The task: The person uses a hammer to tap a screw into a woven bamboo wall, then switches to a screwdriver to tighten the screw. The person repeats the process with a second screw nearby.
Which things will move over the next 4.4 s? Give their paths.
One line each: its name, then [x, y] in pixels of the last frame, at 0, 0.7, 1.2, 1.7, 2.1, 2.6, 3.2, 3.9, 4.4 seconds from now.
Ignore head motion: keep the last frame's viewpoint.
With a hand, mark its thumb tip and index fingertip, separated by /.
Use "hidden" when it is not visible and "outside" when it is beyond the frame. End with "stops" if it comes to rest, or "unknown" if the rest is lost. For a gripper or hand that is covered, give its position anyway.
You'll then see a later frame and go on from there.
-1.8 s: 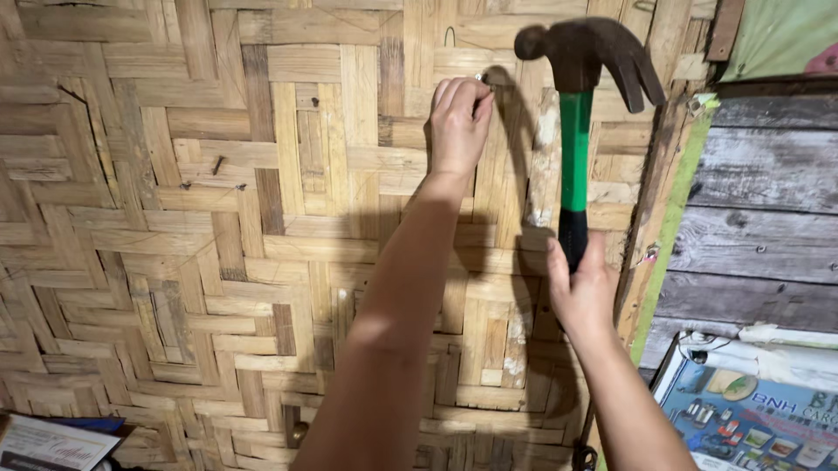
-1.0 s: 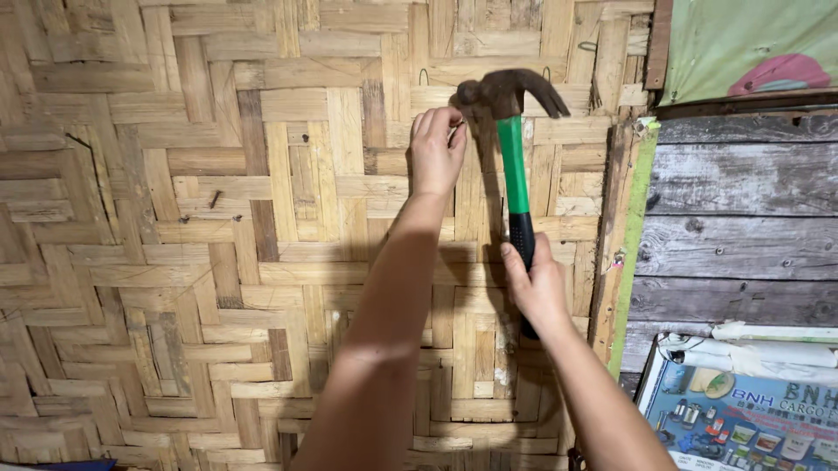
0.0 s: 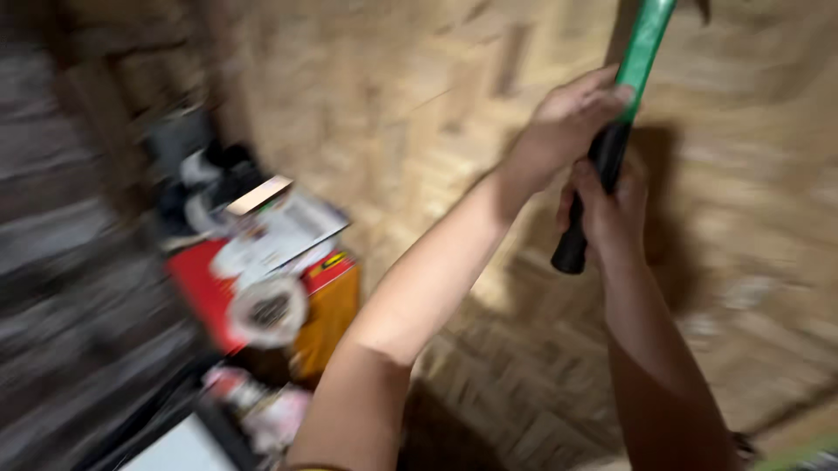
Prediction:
claw hammer with green and black handle: [628, 94] [204, 204] [186, 267] [230, 301] [281, 249] [292, 253] [244, 302] [205, 362] [199, 363]
left hand: [622, 99]/[629, 65] [251, 200]/[249, 188] [234, 295]/[222, 273] [253, 353]/[260, 347] [257, 297]/[257, 289] [245, 306]/[243, 300] [198, 357]/[196, 344] [239, 389]/[232, 383] [225, 387]/[224, 393]
right hand: [579, 160]/[575, 171] [234, 178]/[230, 178] [211, 288]/[215, 274] [259, 342]/[253, 337] [316, 285]/[315, 287] [321, 292]/[326, 295] [277, 351]/[284, 354] [244, 386]/[237, 396] [235, 377]/[231, 380]

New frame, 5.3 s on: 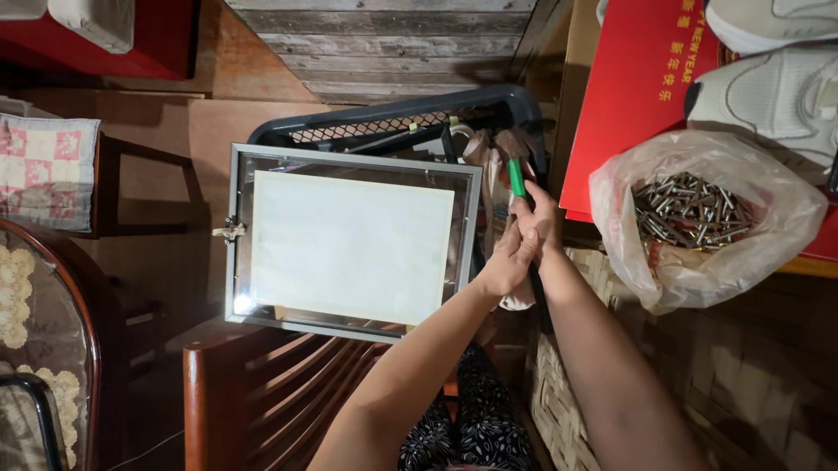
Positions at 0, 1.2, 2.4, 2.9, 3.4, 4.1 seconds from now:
claw hammer with green and black handle: [519, 194] [539, 226] hidden hidden hidden hidden
left hand: [535, 231]/[523, 207] [680, 372]/[682, 355] unknown
right hand: [517, 200]/[525, 183] [726, 302]/[749, 289] unknown

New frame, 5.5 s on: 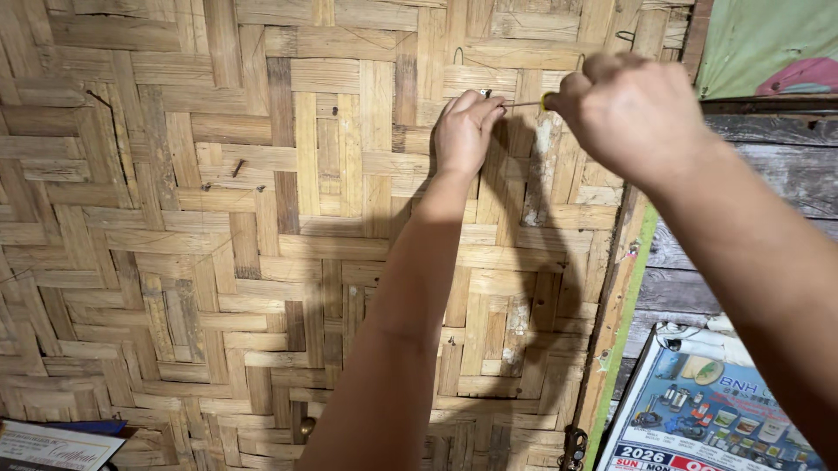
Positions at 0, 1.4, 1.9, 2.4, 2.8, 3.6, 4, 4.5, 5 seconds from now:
yellow and black screwdriver: [551, 101] [574, 106] [564, 104] [556, 105] [547, 100] [558, 91] [547, 96] [542, 92] [559, 89]
right hand: [570, 103]/[579, 96] [587, 119]/[608, 105] [595, 106]/[593, 85] [582, 120]/[573, 95] [537, 101]/[571, 107] [579, 95]/[576, 75] [553, 88]/[582, 89] [553, 90]/[578, 87] [571, 96]/[607, 102]

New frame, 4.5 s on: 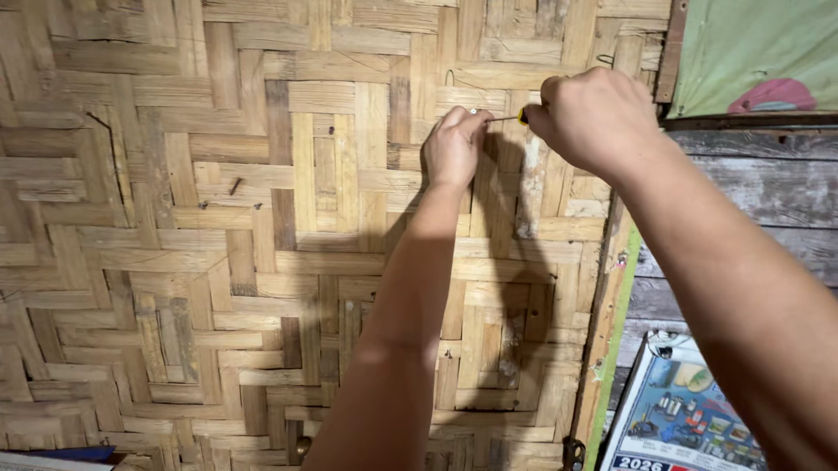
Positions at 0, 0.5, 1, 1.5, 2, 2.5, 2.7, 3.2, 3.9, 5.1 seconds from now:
yellow and black screwdriver: [528, 116] [543, 114] [527, 115] [531, 111] [535, 107] [538, 113] [543, 109] [532, 120] [544, 115] [537, 118]
right hand: [538, 115]/[561, 112] [554, 120]/[588, 126] [527, 116]/[554, 106] [532, 109]/[551, 102] [539, 109]/[545, 89] [553, 127]/[562, 97] [552, 108]/[568, 88] [555, 117]/[552, 102] [556, 106]/[585, 109] [544, 99]/[579, 104]

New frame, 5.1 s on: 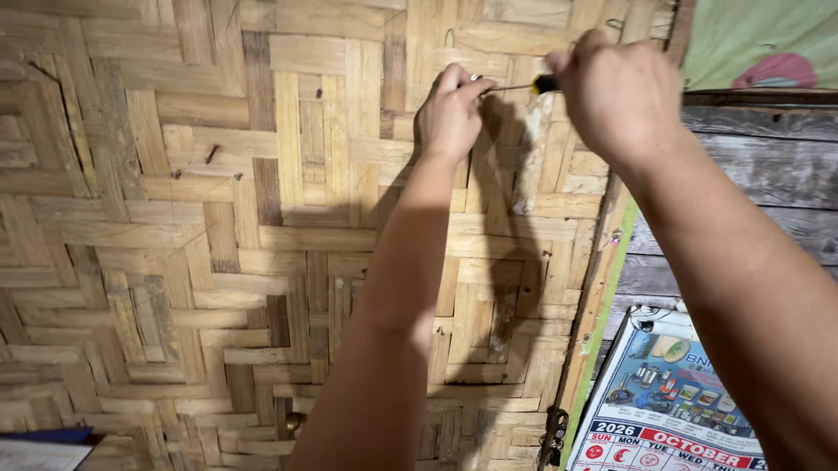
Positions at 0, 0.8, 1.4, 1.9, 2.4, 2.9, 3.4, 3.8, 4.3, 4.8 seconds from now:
right hand: [554, 63]/[591, 70] [532, 99]/[548, 67] [545, 71]/[573, 85] [548, 78]/[581, 79] [569, 100]/[563, 77] [556, 88]/[565, 35] [560, 82]/[594, 88] [561, 81]/[584, 77] [560, 87]/[567, 57] [568, 99]/[587, 66]

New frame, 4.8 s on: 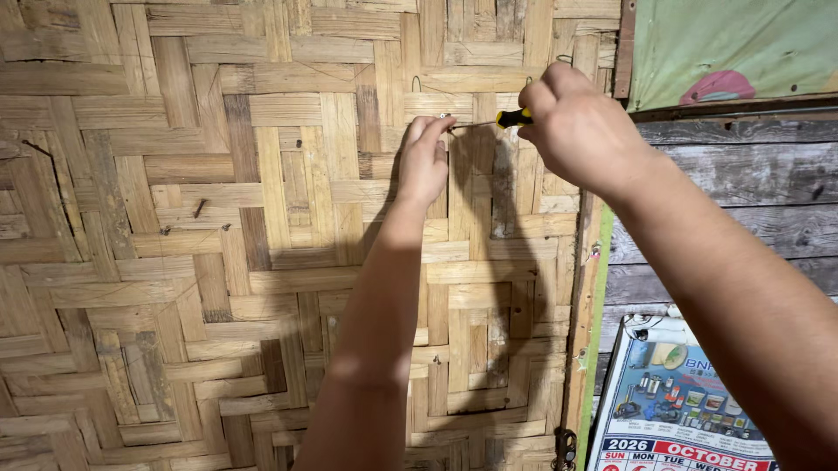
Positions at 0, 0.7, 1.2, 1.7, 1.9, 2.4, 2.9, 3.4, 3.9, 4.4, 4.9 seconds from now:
yellow and black screwdriver: [508, 119] [515, 125] [533, 144] [512, 170] [518, 172] [526, 147] [515, 119] [520, 120] [509, 107] [499, 123] [516, 108]
left hand: [436, 147]/[453, 119] [445, 141]/[450, 121] [456, 129]/[449, 128] [459, 138]/[440, 124] [454, 140]/[440, 124] [452, 138]/[449, 125] [454, 140]/[444, 121] [456, 140]/[453, 122] [441, 149]/[445, 116] [435, 158]/[439, 115] [440, 148]/[437, 105]
right hand: [524, 132]/[537, 102] [531, 137]/[543, 111] [545, 157]/[561, 145] [519, 183]/[527, 176] [530, 185]/[536, 177] [546, 161]/[553, 149] [550, 126]/[537, 115] [554, 129]/[554, 116] [548, 108]/[529, 95] [519, 124]/[529, 105] [532, 124]/[535, 113]

